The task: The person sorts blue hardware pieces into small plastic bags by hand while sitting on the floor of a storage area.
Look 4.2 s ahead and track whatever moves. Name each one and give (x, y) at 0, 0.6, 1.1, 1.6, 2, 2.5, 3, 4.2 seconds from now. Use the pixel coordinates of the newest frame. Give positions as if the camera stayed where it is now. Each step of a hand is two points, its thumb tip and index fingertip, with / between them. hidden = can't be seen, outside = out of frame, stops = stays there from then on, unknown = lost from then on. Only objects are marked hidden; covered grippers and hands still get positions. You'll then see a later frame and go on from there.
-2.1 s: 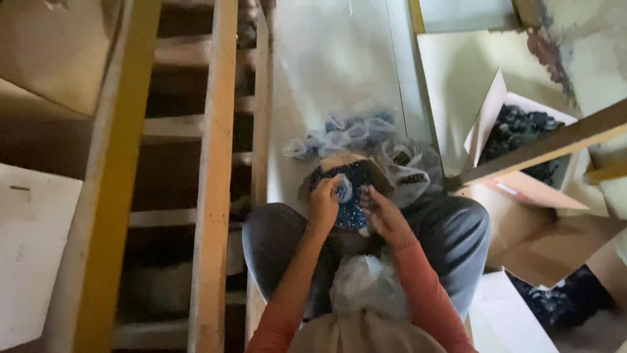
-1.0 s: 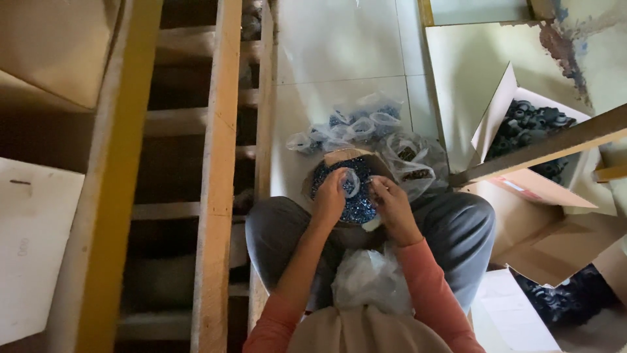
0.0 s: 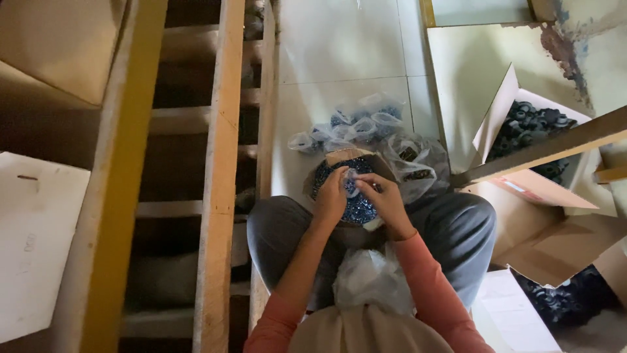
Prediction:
right hand: (352, 179)/(354, 173) (380, 190)/(371, 186) (362, 170)/(357, 167) (379, 186)/(378, 180) (378, 172)/(375, 171) (373, 175)/(370, 167) (378, 188)/(374, 174) (376, 185)/(376, 176)

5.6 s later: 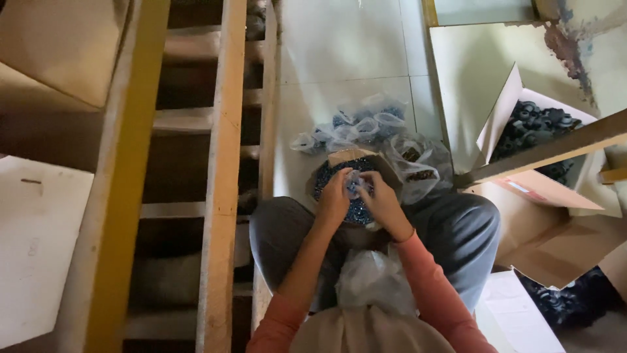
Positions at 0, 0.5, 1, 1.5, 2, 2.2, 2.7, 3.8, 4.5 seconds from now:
right hand: (357, 189)/(360, 174) (379, 184)/(376, 179) (364, 176)/(359, 170) (378, 178)/(376, 165) (373, 192)/(368, 176) (382, 195)/(383, 174) (367, 179)/(363, 164) (363, 201)/(364, 199) (356, 213)/(355, 198)

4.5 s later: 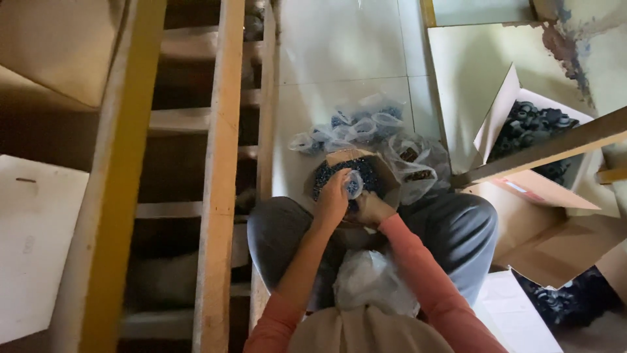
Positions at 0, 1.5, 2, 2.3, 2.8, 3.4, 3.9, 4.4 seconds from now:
handful of small blue hardware pieces: hidden hidden (373, 212) (375, 207) (377, 196) (367, 192) (371, 185) (370, 192)
right hand: (353, 213)/(353, 198) (343, 221)/(346, 217) (375, 206)/(366, 202) (376, 190)/(370, 195) (375, 183)/(371, 179) (364, 182)/(357, 176) (376, 182)/(370, 173) (370, 175)/(360, 171)

